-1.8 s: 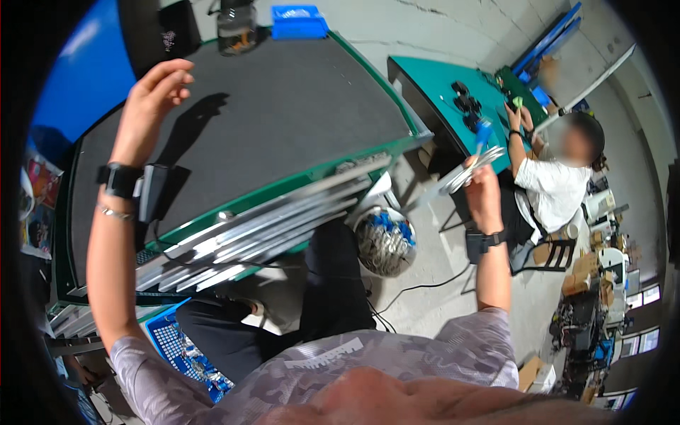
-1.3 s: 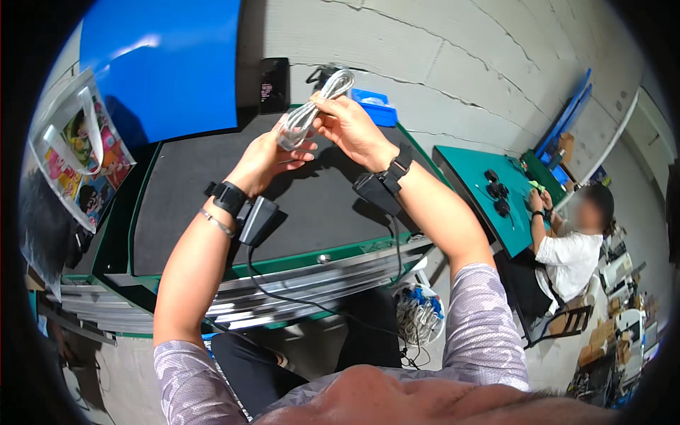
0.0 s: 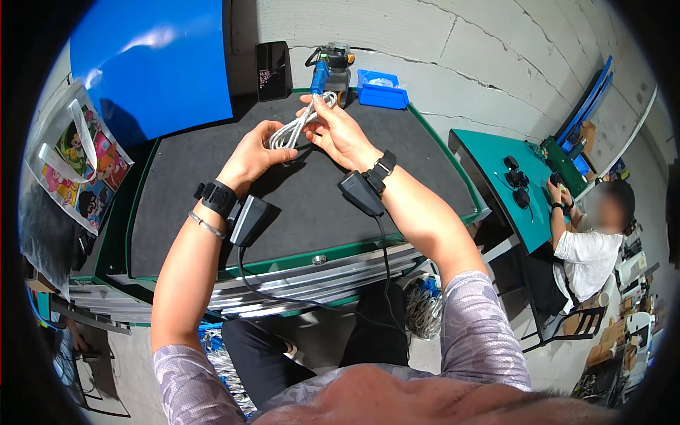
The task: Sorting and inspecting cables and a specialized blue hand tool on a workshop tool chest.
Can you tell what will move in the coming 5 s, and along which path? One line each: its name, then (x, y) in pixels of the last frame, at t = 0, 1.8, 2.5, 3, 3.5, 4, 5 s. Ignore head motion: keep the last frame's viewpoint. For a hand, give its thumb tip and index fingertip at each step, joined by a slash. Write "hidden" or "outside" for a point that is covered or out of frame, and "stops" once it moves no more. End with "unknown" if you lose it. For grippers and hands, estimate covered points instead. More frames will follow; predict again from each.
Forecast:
coiled silver cable with blue connector: (303, 119) (281, 136) (266, 126) (282, 134) (266, 130) (272, 143) (280, 143)
left hand: (297, 151)/(289, 132) (289, 122)/(290, 141) (281, 115)/(279, 131) (298, 130)/(294, 134) (295, 123)/(288, 135) (297, 119)/(300, 138) (308, 135)/(308, 138)
right hand: (321, 97)/(305, 102) (343, 80)/(315, 82) (375, 72)/(358, 73) (345, 80)/(322, 77) (331, 83)/(310, 79) (348, 79)/(313, 74) (347, 81)/(315, 76)

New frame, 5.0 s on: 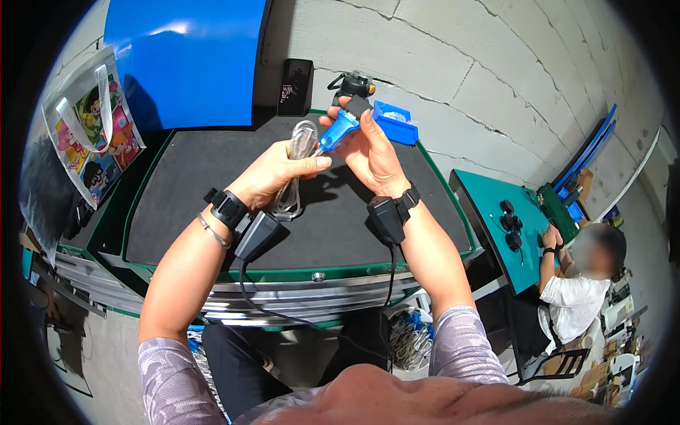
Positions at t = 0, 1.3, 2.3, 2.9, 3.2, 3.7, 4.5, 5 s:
coiled silver cable with blue connector: (299, 159) (323, 151) (336, 148) (329, 151) (326, 154) (326, 141) (331, 145) (315, 143)
left hand: (328, 157)/(325, 159) (318, 154)/(322, 160) (330, 170)/(337, 160) (327, 180)/(331, 163) (327, 184)/(325, 162) (317, 182)/(310, 145) (322, 165)/(326, 157) (317, 167)/(318, 163)
right hand: (371, 111)/(341, 102) (337, 130)/(329, 119) (353, 123)/(341, 109) (354, 121)/(334, 115) (342, 124)/(328, 119) (344, 124)/(335, 119) (350, 120)/(337, 117) (362, 112)/(319, 119)

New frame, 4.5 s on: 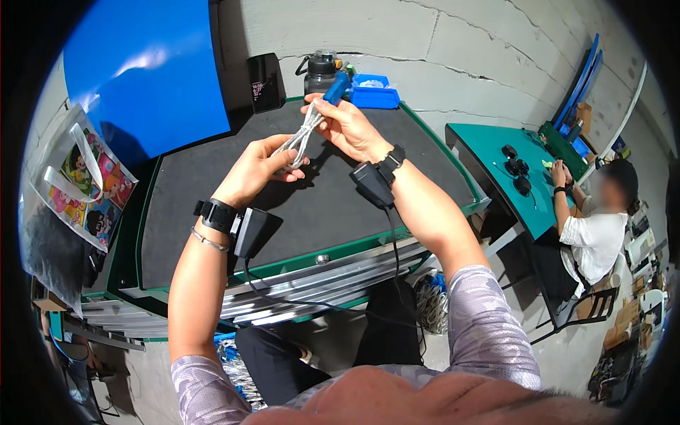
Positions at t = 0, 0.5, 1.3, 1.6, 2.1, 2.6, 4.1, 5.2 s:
coiled silver cable with blue connector: (306, 129) (290, 131) outside (249, 415) hidden hidden hidden hidden
coiled silver cable with blue connector: hidden hidden hidden hidden hidden hidden (495, 258) (275, 125)
left hand: (300, 151)/(304, 141) (297, 154)/(298, 149) (240, 424)/outside (248, 414)/(252, 415) (265, 393)/(270, 392) (221, 379)/(229, 376) (256, 158)/(264, 151) (265, 109)/(282, 117)
right hand: (319, 100)/(307, 100) (328, 89)/(290, 107) (308, 113)/(298, 119) (330, 93)/(321, 103) (431, 148)/(405, 142) (508, 257)/(500, 256) (498, 259)/(491, 258) (312, 98)/(301, 123)

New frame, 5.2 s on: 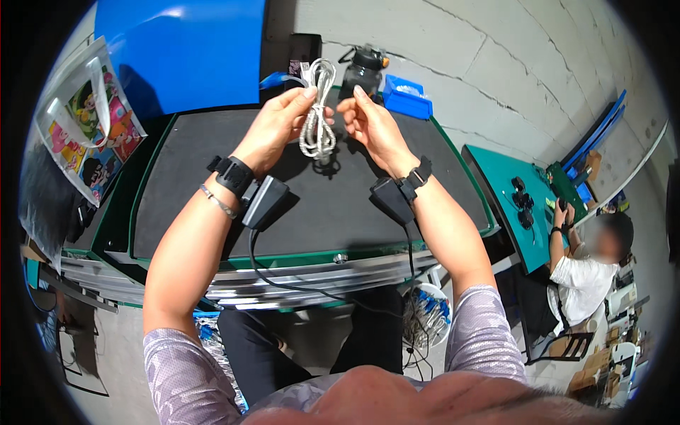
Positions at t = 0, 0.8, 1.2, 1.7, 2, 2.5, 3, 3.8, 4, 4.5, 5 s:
coiled silver cable with blue connector: (317, 107) (327, 136) (349, 117) (340, 115) (339, 111) (335, 109) (341, 104) (323, 103) (333, 107) (354, 115) (332, 136)
small green terminal adapter board: hidden hidden hidden (438, 102) (439, 110) (438, 109) (432, 100) (415, 131) (425, 144) (447, 127) (427, 116)
left hand: (311, 89)/(325, 101) (331, 152)/(327, 129) (336, 163)/(335, 126) (321, 134)/(323, 137) (314, 129)/(313, 126) (304, 113)/(297, 109) (301, 112)/(291, 121) (286, 120)/(287, 106) (297, 127)/(299, 114) (320, 135)/(330, 126) (341, 173)/(340, 150)
right hand: (358, 89)/(341, 112) (338, 109)/(322, 111) (366, 91)/(356, 83) (363, 94)/(356, 79) (360, 101)/(353, 79) (354, 103)/(350, 84) (368, 97)/(369, 80) (349, 108)/(347, 100) (352, 102)/(352, 100) (373, 97)/(367, 102) (338, 111)/(332, 110)

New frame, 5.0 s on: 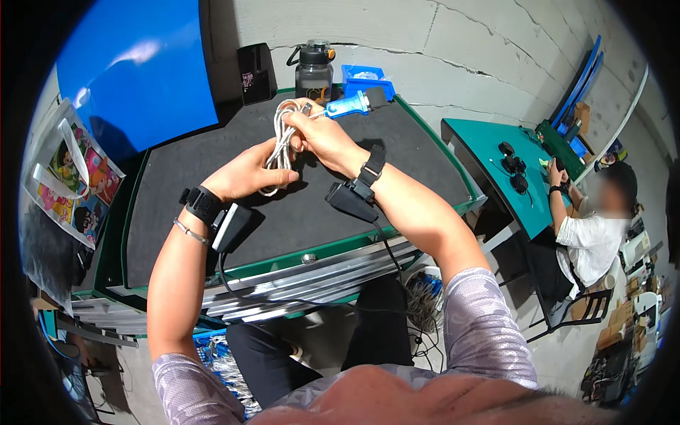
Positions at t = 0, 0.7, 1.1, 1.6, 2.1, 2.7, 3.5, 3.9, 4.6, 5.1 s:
coiled silver cable with blue connector: (284, 140) (299, 135) (289, 145) (287, 137) (287, 151) (263, 155) (270, 142) (266, 145) (263, 148) (248, 132)
small green terminal adapter board: (376, 98) (306, 47) (202, 150) (219, 138) (234, 81) (295, 63) (311, 83) (310, 80) (304, 85) (306, 96)
left hand: (297, 175)/(296, 152) (292, 157)/(298, 153) (297, 176)/(306, 158) (291, 167)/(297, 154) (268, 132)/(281, 121) (276, 134)/(287, 135) (284, 130)/(276, 149) (285, 125)/(276, 145) (277, 131)/(271, 149) (271, 126)/(258, 144)
right hand: (285, 115)/(281, 115) (283, 115)/(293, 113) (287, 110)/(274, 120) (279, 123)/(276, 121) (271, 136)/(265, 144) (326, 72)/(297, 87) (317, 77)/(298, 88) (318, 75)/(304, 86) (314, 81)/(299, 84) (299, 109)/(294, 92)

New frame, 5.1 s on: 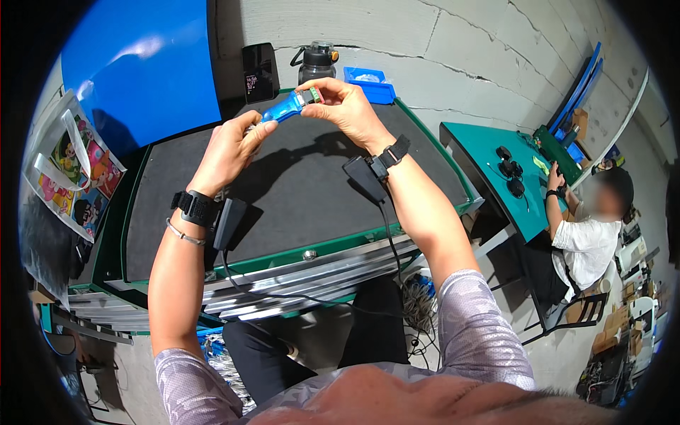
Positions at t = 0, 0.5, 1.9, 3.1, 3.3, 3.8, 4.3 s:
coiled silver cable with blue connector: (253, 130) (248, 123) (255, 132) (263, 144) (262, 139) stops
small green terminal adapter board: (311, 96) (349, 71) (319, 97) (315, 98) (315, 96) (309, 100) (319, 92)
left hand: (276, 124)/(263, 141) (265, 116)/(248, 139) (276, 131)/(259, 138) (274, 155)/(262, 136) (273, 152)/(265, 139) (272, 144)/(264, 137) (278, 140)/(273, 138)
right hand: (304, 108)/(299, 92) (362, 66)/(339, 67) (308, 112)/(301, 94) (313, 103)/(302, 93) (314, 102)/(303, 91) (321, 94)/(302, 88) (310, 104)/(289, 104)

